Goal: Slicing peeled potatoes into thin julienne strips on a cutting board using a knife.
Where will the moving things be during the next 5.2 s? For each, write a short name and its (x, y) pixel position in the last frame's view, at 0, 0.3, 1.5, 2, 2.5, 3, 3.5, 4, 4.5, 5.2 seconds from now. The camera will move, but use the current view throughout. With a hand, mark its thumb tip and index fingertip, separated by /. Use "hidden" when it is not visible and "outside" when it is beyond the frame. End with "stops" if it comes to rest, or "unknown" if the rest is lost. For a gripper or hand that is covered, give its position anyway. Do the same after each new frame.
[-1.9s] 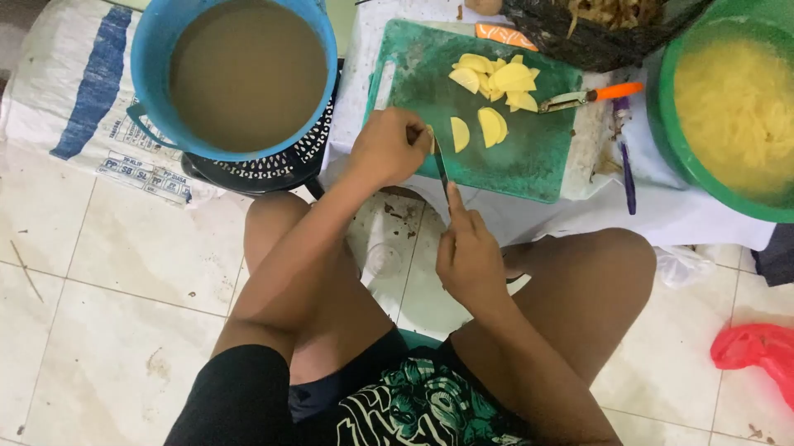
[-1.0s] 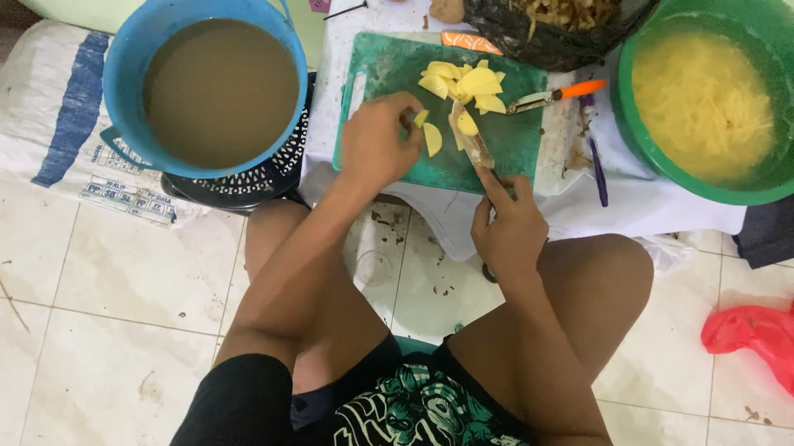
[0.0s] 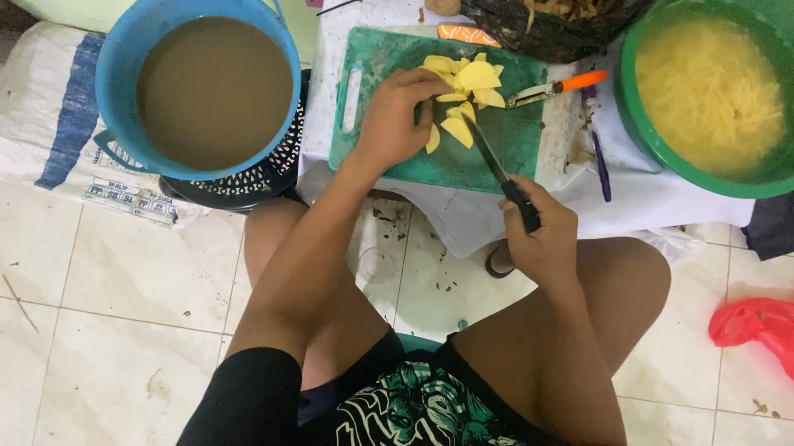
black-handled kitchen knife: (500, 175) (488, 171) (442, 169) (482, 195) (450, 175) (427, 175) (420, 167) (415, 164) (408, 150) (412, 163)
half-moon potato slice: (432, 139) (426, 137) (418, 143) (421, 143) (412, 132) (406, 144) stops
left hand: (424, 108)/(449, 92) (413, 139)/(432, 128) (403, 141)/(395, 137) (401, 139)/(401, 138) (405, 148)/(407, 151) (397, 139)/(402, 136) (393, 140)/(399, 142) (392, 140)/(395, 142) stops
right hand: (512, 209)/(510, 180) (501, 193)/(495, 172) (446, 203)/(449, 171) (510, 219)/(487, 200) (463, 202)/(453, 177) (440, 202)/(428, 168) (437, 206)/(425, 168) (431, 210)/(417, 169) (422, 190)/(411, 151) (428, 203)/(417, 164)

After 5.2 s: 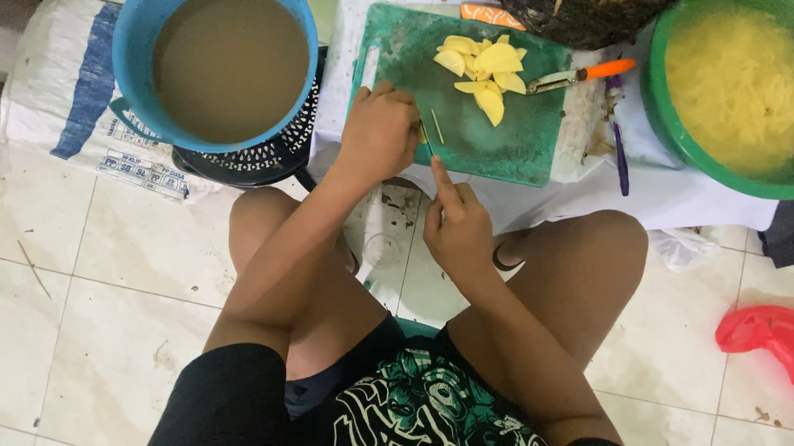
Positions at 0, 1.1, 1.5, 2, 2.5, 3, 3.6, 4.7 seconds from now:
black-handled kitchen knife: (432, 154) (438, 140) (430, 151) (429, 149) (428, 130) (426, 148) (429, 130) (422, 133)
right hand: (446, 197)/(437, 156) (448, 184)/(441, 143) (441, 196)/(434, 153) (439, 196)/(434, 152) (438, 174)/(433, 132) (435, 193)/(430, 152) (437, 175)/(434, 130) (430, 178)/(425, 133)

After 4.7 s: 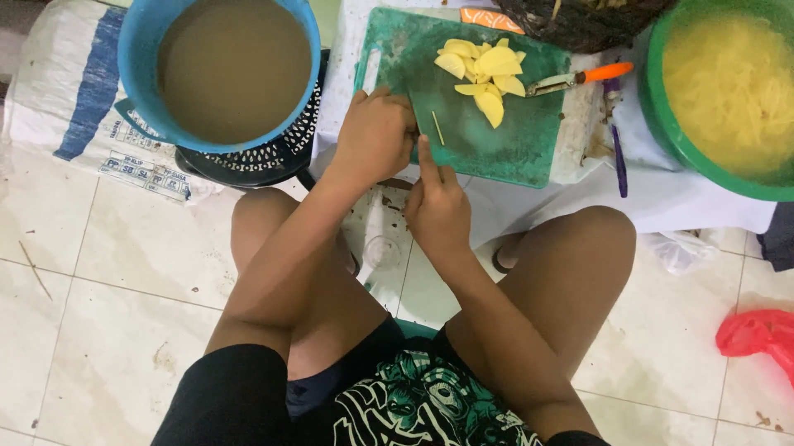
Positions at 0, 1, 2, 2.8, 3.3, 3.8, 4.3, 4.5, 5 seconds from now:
black-handled kitchen knife: (421, 135) (419, 145) (448, 146) (463, 172) (476, 156) (539, 160) (544, 100) (533, 91) (534, 89)
half-moon potato slice: hidden hidden (441, 131) (465, 134) stops
small stack of potato slices: (490, 108) (490, 108) (490, 108) (490, 108) (490, 108) (490, 108) (499, 84) (489, 75) (489, 66)
pile of potato slices: (483, 63) (483, 63) (483, 63) (483, 63) (483, 63) (483, 63) (503, 68) (495, 59) (486, 55)
left hand: (403, 134)/(407, 140) (403, 141)/(403, 140) (387, 127)/(402, 120) (438, 154)/(450, 142) (422, 110)/(441, 94) (456, 92)/(471, 70) (482, 79)/(500, 53) (464, 69)/(480, 46) (435, 61)/(448, 48)
right hand: (429, 179)/(423, 135) (428, 189)/(424, 145) (464, 194)/(453, 157) (462, 192)/(444, 162) (484, 189)/(486, 152) (563, 188)/(553, 159) (575, 117)/(563, 95) (568, 106)/(551, 86) (568, 107)/(553, 84)

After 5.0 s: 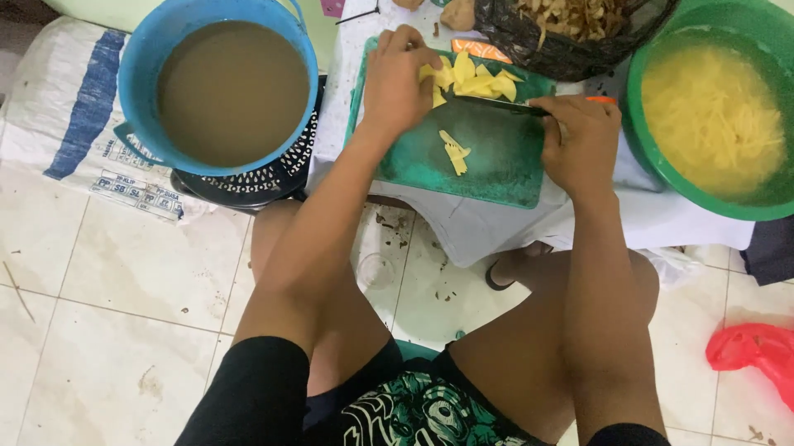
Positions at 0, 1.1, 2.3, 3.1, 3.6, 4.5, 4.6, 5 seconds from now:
black-handled kitchen knife: (517, 108) (449, 182) (424, 173) (427, 170) (422, 157) (423, 170) (424, 170) (423, 162)
thin potato slice: (437, 92) (410, 152) (414, 161) stops
left hand: (424, 81)/(436, 70) (401, 150)/(408, 129) (403, 156)/(404, 159) (402, 153)/(406, 156) (398, 153)/(402, 158) stops
right hand: (549, 125)/(534, 103) (457, 214)/(454, 181) (435, 208)/(430, 174) (438, 211)/(432, 174) (432, 198)/(430, 159) (431, 212)/(428, 174) (431, 211)/(429, 172) (430, 204)/(428, 164)

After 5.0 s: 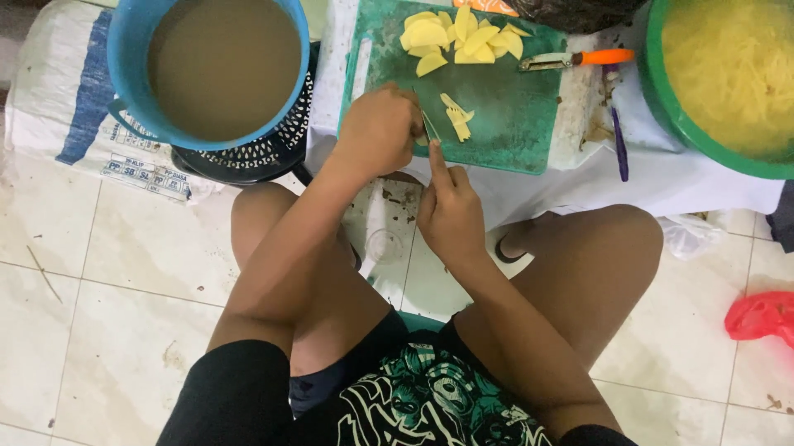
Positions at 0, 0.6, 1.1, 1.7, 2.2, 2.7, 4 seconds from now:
black-handled kitchen knife: (431, 139) (431, 151) (430, 148) (463, 150) (432, 154) (431, 154) (427, 148)
right hand: (439, 184)/(436, 141) (435, 204)/(437, 157) (435, 199)/(437, 153) (462, 187)/(472, 154) (439, 204)/(436, 161) (438, 206)/(438, 163) (429, 198)/(433, 153)

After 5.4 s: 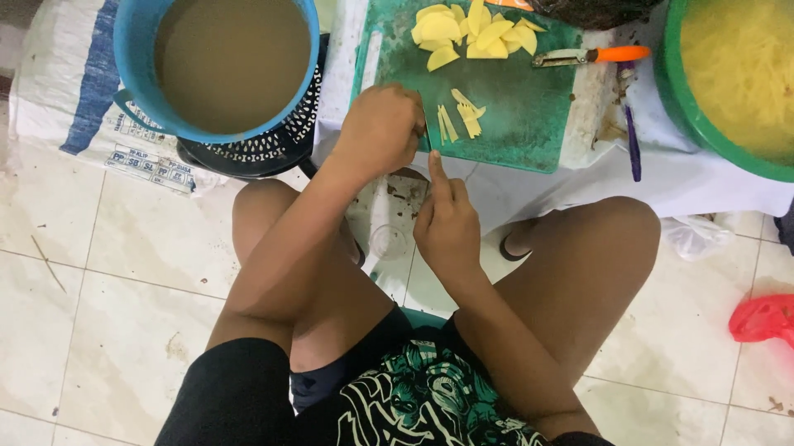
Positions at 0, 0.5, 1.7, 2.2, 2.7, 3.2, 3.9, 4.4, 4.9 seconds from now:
black-handled kitchen knife: (431, 147) (431, 145) (426, 146) (440, 130) (420, 146) (476, 132) (485, 134) (484, 135) (467, 141)
half-moon potato slice: (468, 114) (468, 114) (468, 114) (468, 114) (468, 114) (488, 114) stops
thin potato slice: (445, 124) (445, 124) (445, 124) (445, 124) (445, 124) (481, 115) stops
wedge-shaped potato slice: (442, 58) (442, 58) (442, 58) (442, 58) (442, 58) (442, 58) (447, 57) (445, 61) (441, 112)
left hand: (404, 132)/(411, 135) (406, 131)/(411, 134) (399, 132)/(407, 133) (402, 130)/(408, 133) (378, 104)/(385, 101) (396, 88)/(398, 65) (436, 62)/(436, 51) (417, 69)/(444, 51) (427, 116)/(437, 113)
right hand: (432, 199)/(436, 154) (431, 193)/(437, 151) (426, 200)/(432, 152) (440, 178)/(447, 135) (430, 194)/(429, 151) (479, 175)/(484, 135) (484, 175)/(494, 134) (483, 177)/(492, 135) (467, 179)/(474, 137)

